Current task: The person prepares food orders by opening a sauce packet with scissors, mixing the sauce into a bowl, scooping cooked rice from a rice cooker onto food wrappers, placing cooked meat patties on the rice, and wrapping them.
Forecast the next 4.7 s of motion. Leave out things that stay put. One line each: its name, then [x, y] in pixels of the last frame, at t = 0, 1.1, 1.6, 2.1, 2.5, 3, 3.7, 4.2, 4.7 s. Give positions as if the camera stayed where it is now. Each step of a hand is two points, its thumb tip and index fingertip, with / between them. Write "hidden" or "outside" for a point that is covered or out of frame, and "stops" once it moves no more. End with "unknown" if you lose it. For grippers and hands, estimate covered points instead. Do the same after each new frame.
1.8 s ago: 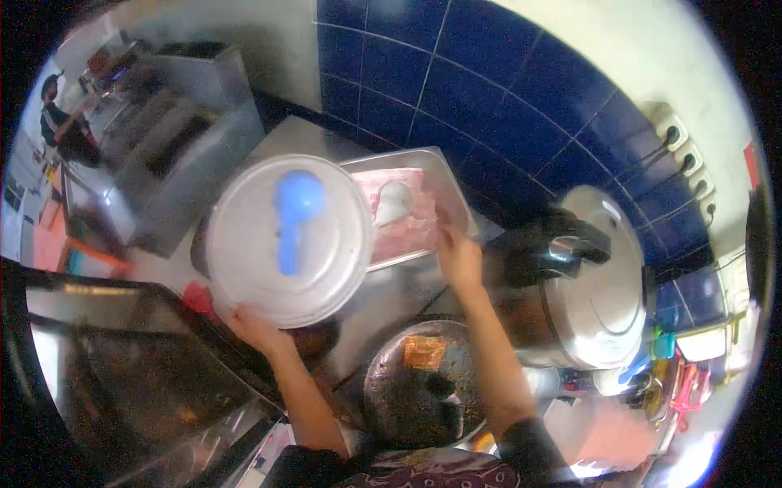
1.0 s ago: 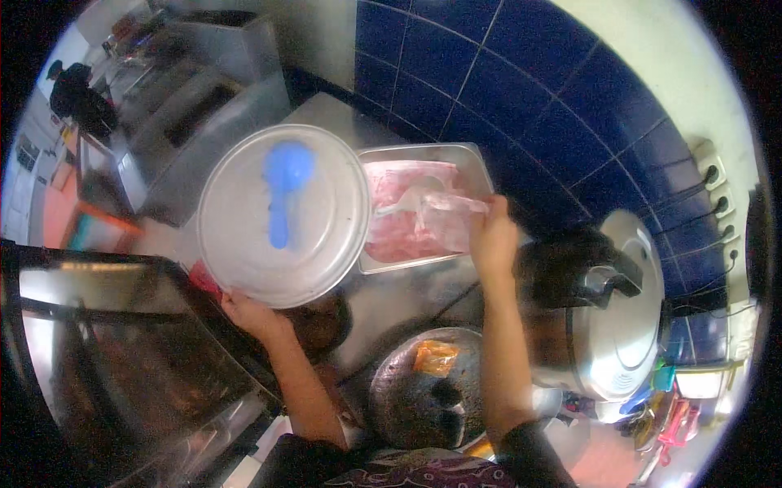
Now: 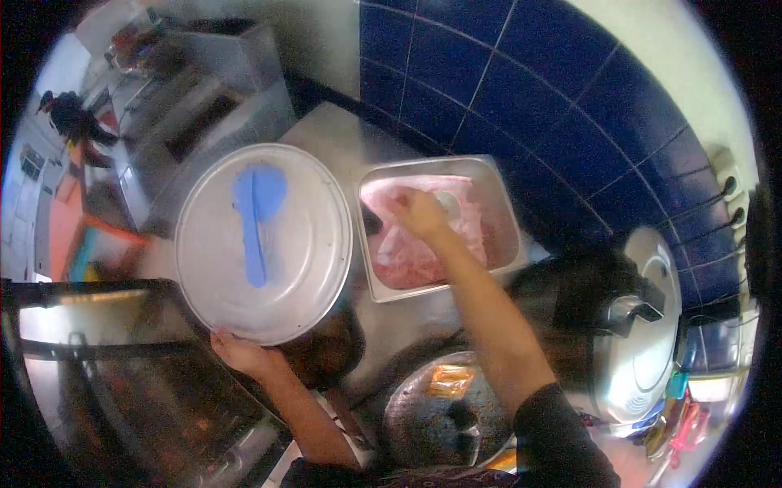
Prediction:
round aluminium pot lid: [264, 244] [274, 246] [280, 245] [285, 249] [273, 255] [279, 259] [288, 262] [300, 259] [272, 267]
blue plastic rice paddle: [257, 217] [272, 217] [276, 216] [289, 219] [283, 227] [283, 231] [292, 232] [309, 230] [273, 236]
pink printed rice wrapper: [422, 232] [437, 238] [449, 240] [453, 240] [439, 232] [438, 236] [430, 241] [454, 235] [437, 237]
left hand: [219, 325]/[220, 317] [224, 326]/[221, 319] [219, 328]/[218, 321] [222, 328]/[222, 321] [227, 330]/[226, 323] [224, 332]/[225, 323] [226, 331]/[229, 324] [227, 333]/[231, 324] [211, 341]/[214, 332]
right hand: [398, 206]/[404, 202] [390, 230]/[388, 216] [399, 243]/[400, 237] [406, 229]/[405, 224] [397, 227]/[394, 218] [394, 231]/[404, 231] [416, 207]/[427, 209] [398, 227]/[401, 221] [384, 242]/[387, 233]

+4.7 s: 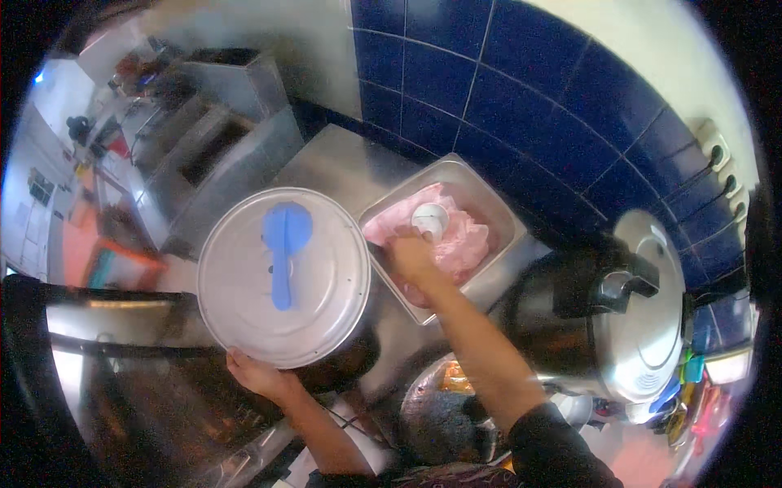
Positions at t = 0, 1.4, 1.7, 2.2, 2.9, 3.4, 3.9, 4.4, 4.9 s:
round aluminium pot lid: [285, 277] [350, 251] [423, 233] [447, 242] stops
blue plastic rice paddle: [285, 248] [360, 222] [442, 213] [475, 218] stops
pink printed rice wrapper: [435, 242] [563, 155] [687, 362] outside outside [366, 473] [357, 477] [336, 472] [348, 464]
white-handled kitchen knife: hidden hidden hidden hidden [305, 477] [303, 487] outside outside outside
left hand: [230, 349]/[232, 341] [285, 312]/[286, 305] [351, 264]/[353, 263] [372, 464]/[414, 441] outside [335, 464]/[315, 452] outside outside outside
right hand: [386, 251]/[389, 243] [615, 151]/[608, 147] [676, 411]/[699, 389] outside outside [397, 472]/[398, 458] [393, 485]/[391, 472] [366, 484]/[366, 474] [451, 482]/[444, 478]

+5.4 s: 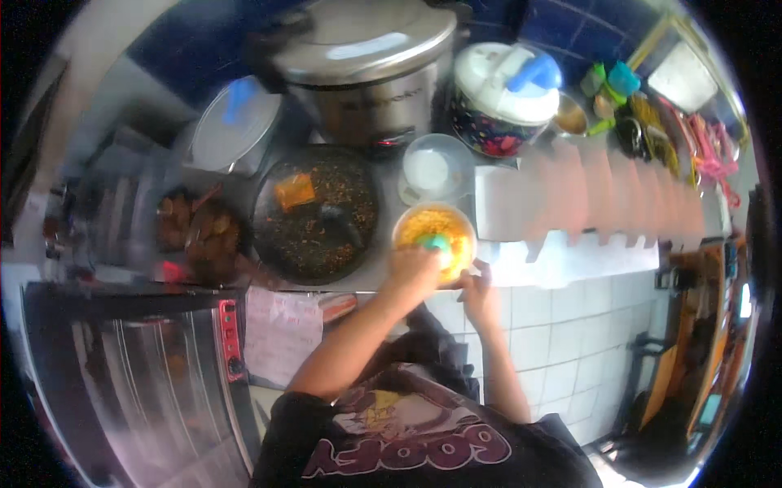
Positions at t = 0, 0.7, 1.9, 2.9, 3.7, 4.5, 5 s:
green plastic scoop: [435, 248] [422, 230] [432, 259] [424, 256] stops
plastic bowl of yellow rice: [434, 243] [423, 247] [422, 247] stops
left hand: [433, 269]/[436, 254] [398, 241]/[403, 221] [417, 266]/[406, 267] [409, 260]/[401, 260] [403, 256]/[393, 262] [409, 261]/[402, 261] [407, 257]/[395, 262]
right hand: [466, 274]/[475, 259] [446, 281]/[458, 253] [450, 280]/[457, 253] [446, 273]/[457, 253] stops

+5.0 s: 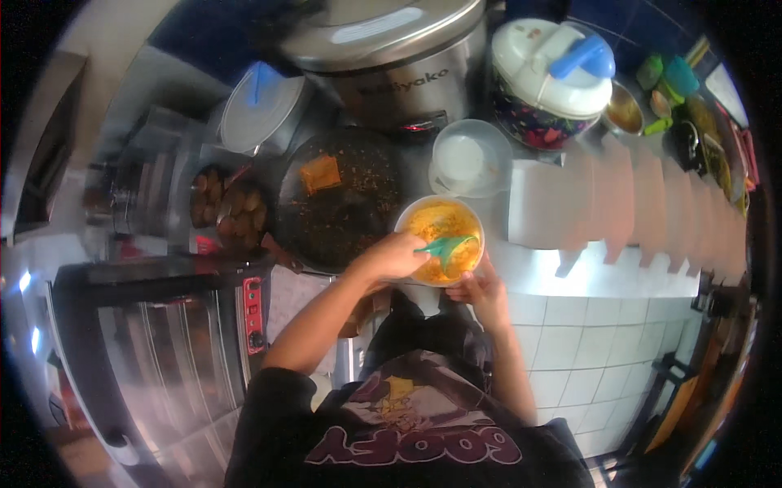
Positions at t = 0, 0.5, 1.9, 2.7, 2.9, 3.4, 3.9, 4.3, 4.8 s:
green plastic scoop: [448, 249] [418, 234] [315, 318] [318, 315] [320, 278] [425, 251] stops
round portion of yellow rice: hidden [419, 231] hidden hidden [301, 325] stops
left hand: [428, 254]/[416, 257] [378, 249]/[387, 262] [339, 350]/[320, 339] [341, 356]/[323, 345] [340, 342]/[321, 322] [375, 312]/[357, 294] [324, 366]/[321, 362] [308, 356]/[304, 351] [311, 325]/[290, 321]
right hand: [464, 273]/[482, 246] [465, 303]/[469, 285] [327, 308]/[334, 303] [364, 320]/[348, 307] [353, 316]/[338, 300] [353, 312]/[351, 306] [351, 307]/[349, 303] [332, 293]/[335, 290] [329, 323]/[316, 313]

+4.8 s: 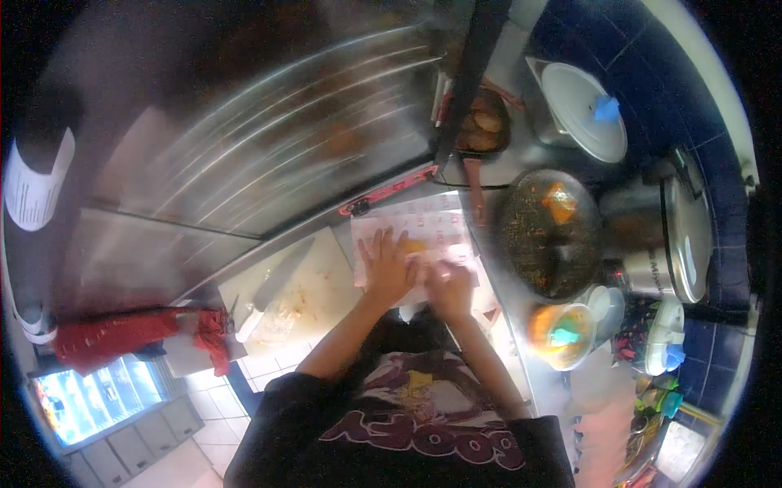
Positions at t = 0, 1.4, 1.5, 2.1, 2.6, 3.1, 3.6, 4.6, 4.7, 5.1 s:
pink printed rice wrapper: [414, 248] [415, 256] [416, 260] [417, 263] [411, 254] [418, 261] [418, 248] [470, 283] [466, 273] [482, 266]
left hand: [417, 258]/[407, 232] [401, 279]/[404, 268] [400, 280]/[404, 266] [386, 282]/[390, 269] [392, 255]/[383, 246] [397, 278]/[396, 263] [399, 259]/[400, 251] [459, 305]/[461, 281] [471, 287]/[459, 264] [487, 258]/[489, 251]
right hand: [435, 277]/[439, 259] [427, 277]/[430, 259] [444, 264]/[448, 249] [447, 275]/[440, 261] [440, 249]/[440, 243] [437, 268]/[437, 256] [434, 263]/[437, 241] [486, 272]/[468, 265] [485, 273]/[472, 257] [511, 284]/[524, 267]

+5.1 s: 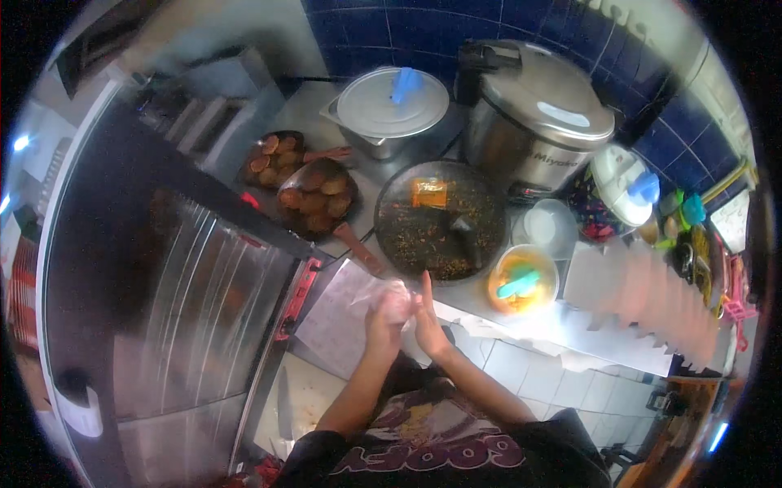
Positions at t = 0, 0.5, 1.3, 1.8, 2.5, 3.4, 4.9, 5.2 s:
pink printed rice wrapper: [393, 303] [525, 99] [557, 90] stops
green plastic scoop: [519, 282] [519, 282] [526, 277] [517, 269] [525, 294] [528, 289] [411, 315] [348, 333]
left hand: [389, 296]/[392, 287] [548, 111]/[514, 90] [506, 298]/[516, 276] [502, 270]/[510, 262] [507, 297]/[498, 296] [513, 290]/[502, 290] [389, 346]/[399, 337] [345, 366]/[346, 357]
right hand: [421, 299]/[429, 274] [470, 349]/[468, 329] [537, 302]/[541, 295] [540, 302]/[545, 291] [548, 295]/[546, 286] [549, 294]/[546, 286] [421, 309]/[421, 304] [402, 313]/[409, 316]

